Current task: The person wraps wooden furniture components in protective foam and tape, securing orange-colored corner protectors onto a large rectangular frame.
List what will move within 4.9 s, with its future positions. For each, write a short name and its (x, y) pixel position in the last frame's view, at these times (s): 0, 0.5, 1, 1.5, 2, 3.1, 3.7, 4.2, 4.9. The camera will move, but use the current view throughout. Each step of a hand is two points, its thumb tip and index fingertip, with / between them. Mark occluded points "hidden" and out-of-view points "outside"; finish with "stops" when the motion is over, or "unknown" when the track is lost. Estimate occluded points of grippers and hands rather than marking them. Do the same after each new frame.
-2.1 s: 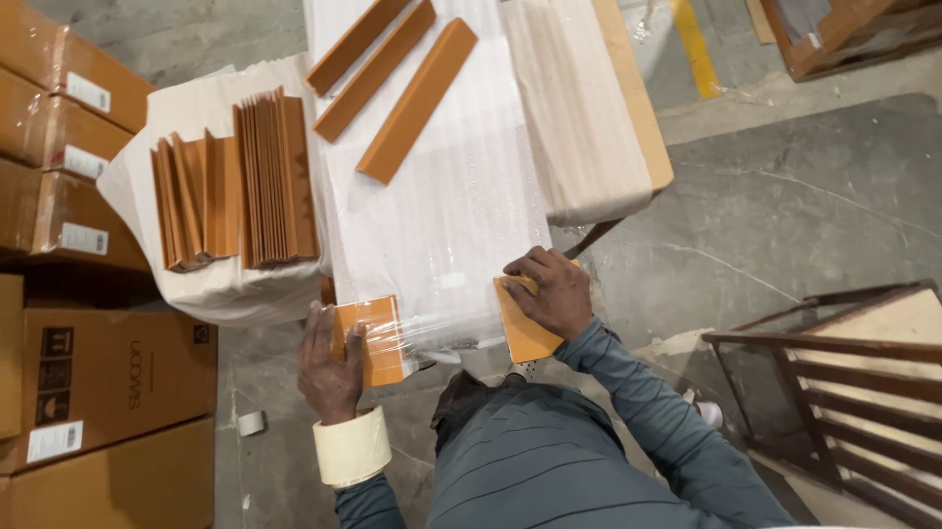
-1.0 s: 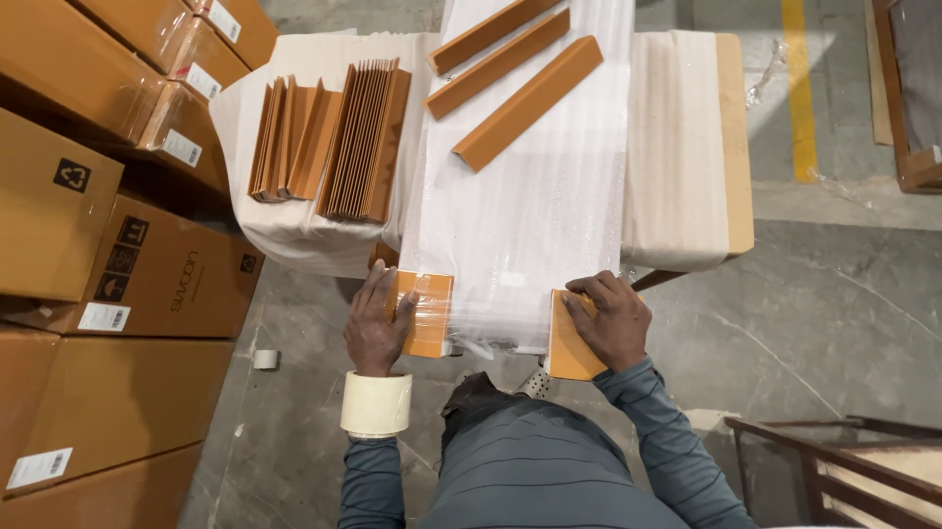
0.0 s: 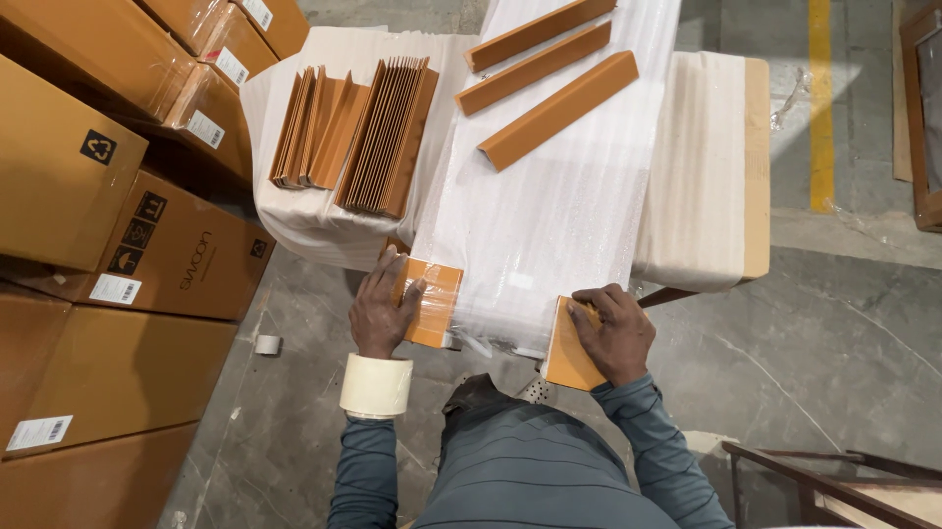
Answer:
short orange cardboard edge protector: (559, 110) (559, 110) (559, 110) (579, 121) (480, 276) (567, 455) (615, 386) (612, 393) (607, 397)
left hand: (424, 281)/(403, 257) (421, 277)/(400, 253) (421, 280)/(400, 255) (421, 284)/(401, 256) (442, 304)/(403, 252) (498, 462)/(513, 429) (613, 423)/(641, 364) (615, 408)/(644, 359) (620, 405)/(651, 360)
right hand: (570, 306)/(578, 300) (566, 306)/(574, 299) (552, 271)/(559, 240) (535, 155)/(509, 131) (471, 284)/(466, 251) (535, 459)/(581, 434) (592, 394)/(610, 365) (594, 394)/(615, 359) (605, 351)/(587, 332)

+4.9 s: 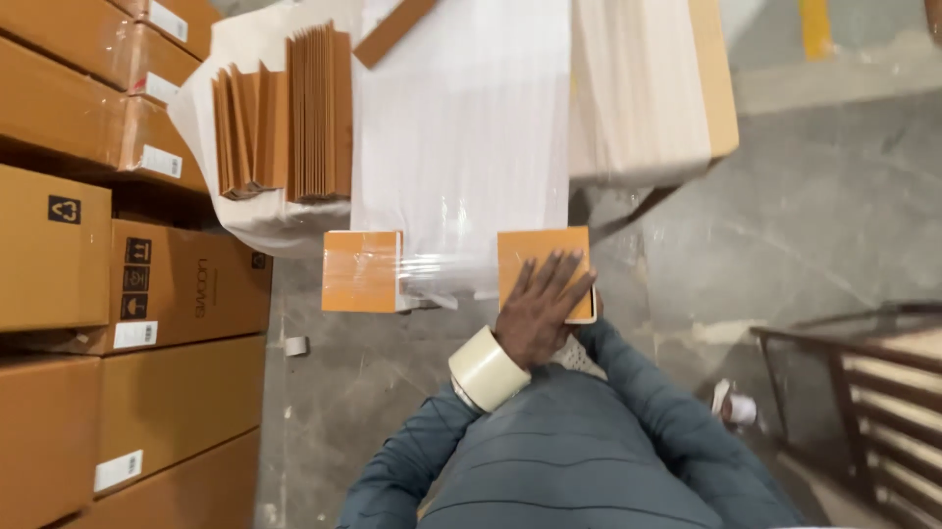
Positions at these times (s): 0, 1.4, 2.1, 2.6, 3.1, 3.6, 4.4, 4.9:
short orange cardboard edge protector: (590, 312) (606, 273) (612, 271) (617, 276) (611, 293) (613, 315) (608, 303) (631, 281)
roll of clear packing tape: hidden outside outside outside outside (599, 22) (557, 320) (504, 314)
left hand: (578, 320)/(593, 267) (556, 301)/(584, 248) (571, 307)/(585, 249) (566, 312)/(586, 252) (573, 305)/(598, 255) (572, 305)/(605, 258) (552, 312)/(587, 263) (551, 312)/(572, 250)
right hand: (580, 267)/(560, 253) (559, 275)/(548, 247) (586, 239)/(573, 226) (596, 251)/(584, 242) (648, 198)/(649, 202) (615, 30)/(609, 61) (649, 299)/(662, 281) (565, 322)/(573, 311)

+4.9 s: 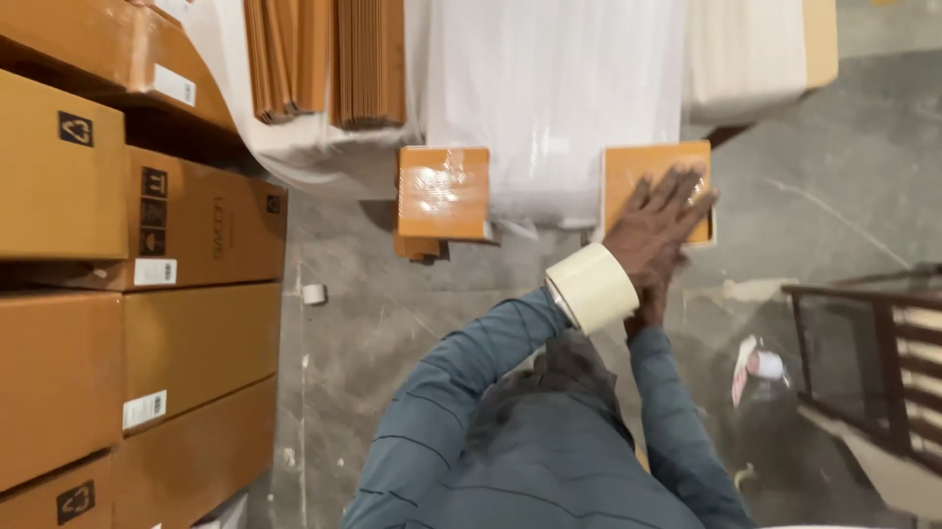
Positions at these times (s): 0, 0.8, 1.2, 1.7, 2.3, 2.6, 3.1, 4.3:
short orange cardboard edge protector: (711, 235) (726, 292) hidden hidden hidden hidden hidden hidden
short orange cardboard edge protector: hidden outside (361, 223) (378, 240) (397, 247) (391, 246) (348, 233) (350, 237)
roll of clear packing tape: (696, 231) (584, 243) (494, 233) (450, 291) (465, 315) (464, 309) (435, 279) (446, 287)
left hand: (669, 252)/(708, 184) outside (392, 264)/(391, 222) (419, 253)/(410, 217) (432, 252)/(423, 230) (422, 253)/(423, 231) (409, 253)/(404, 218) (423, 253)/(421, 238)
right hand: (642, 275)/(648, 264) (655, 300)/(647, 293) (656, 283)/(649, 275) (648, 283)/(638, 268) (646, 282)/(638, 264) (647, 283)/(643, 268) (645, 282)/(641, 263) (637, 294)/(640, 277)

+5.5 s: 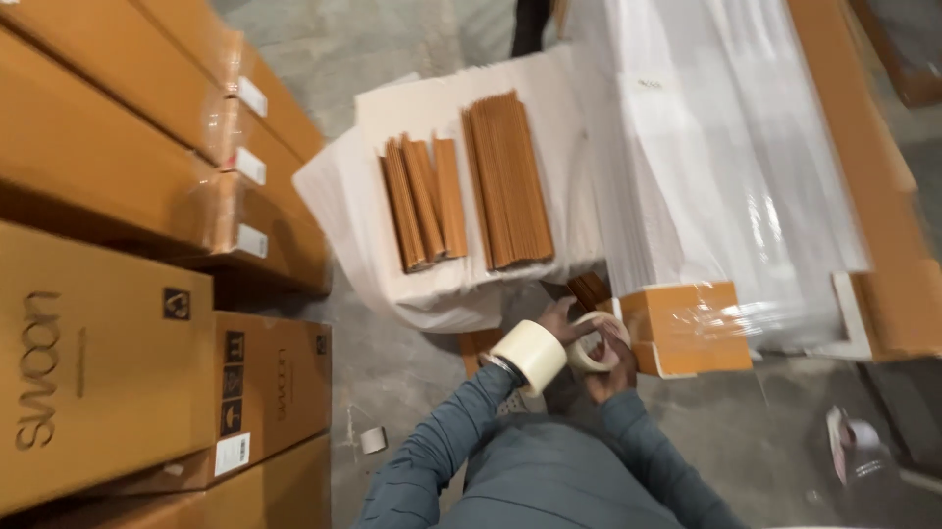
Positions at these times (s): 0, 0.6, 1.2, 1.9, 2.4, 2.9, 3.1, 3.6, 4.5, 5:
short orange cardboard edge protector: (642, 353) (644, 365) (633, 377) (664, 376) (659, 360) (648, 342) (649, 346) (641, 345) (653, 344) (654, 349)
roll of clear packing tape: (596, 342) (566, 241) (530, 42) (550, 48) (540, 8) outside outside hidden hidden hidden
long orange cardboard edge protector: (861, 162) (861, 162) (861, 162) (861, 162) (861, 162) (861, 162) (861, 162) (785, 105) (807, 119) (811, 124)
left hand: (599, 323)/(578, 304) (556, 256)/(533, 230) (517, 53)/(466, 28) (536, 59)/(487, 42) (542, 61)/(498, 41) (624, 311)/(609, 299) (656, 345)/(638, 318) (676, 371)/(652, 317) (670, 357)/(648, 321) (664, 361)/(651, 328)
right hand: (613, 337)/(604, 324) (621, 341)/(601, 355) (608, 362)/(597, 356) (641, 362)/(623, 360) (630, 351)/(621, 350) (609, 349)/(602, 349) (628, 379)/(625, 378) (821, 291)/(878, 264) (829, 297)/(870, 233) (859, 280)/(885, 229)

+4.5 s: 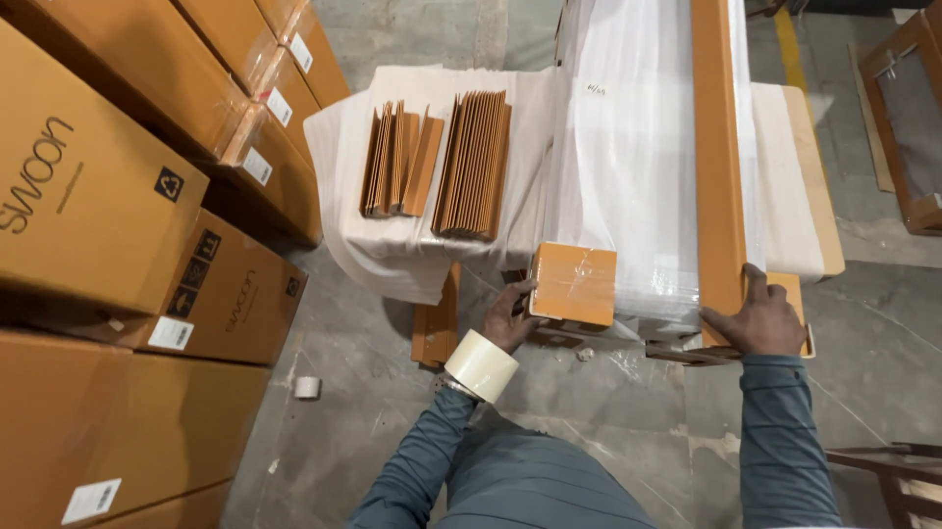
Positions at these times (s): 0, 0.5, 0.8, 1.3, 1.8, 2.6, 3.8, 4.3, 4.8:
short orange cardboard edge protector: (531, 303) (519, 306) (506, 296) (501, 299) (500, 299) (506, 287) (512, 321) (520, 322) (520, 322)
long orange cardboard edge protector: (717, 154) (713, 155) (662, 155) (573, 150) (560, 137) (557, 204) (548, 122) (552, 137) (560, 158)
long orange cardboard edge protector: hidden hidden (689, 142) (689, 142) (689, 142) (689, 142) (689, 142) (689, 142) (713, 162)
left hand: (544, 319)/(534, 283) (538, 322)/(533, 288) (534, 321)/(530, 283) (535, 327)/(531, 286) (534, 327)/(530, 285) (541, 324)/(537, 279) (525, 306)/(526, 299) (522, 324)/(524, 311) (479, 289)/(469, 281)
right hand: (704, 314)/(751, 267) (719, 294)/(758, 260) (664, 300)/(702, 263) (560, 293)/(596, 257) (546, 278)/(583, 247) (540, 275)/(571, 236) (528, 275)/(548, 237) (518, 281)/(551, 241) (678, 348)/(714, 286)

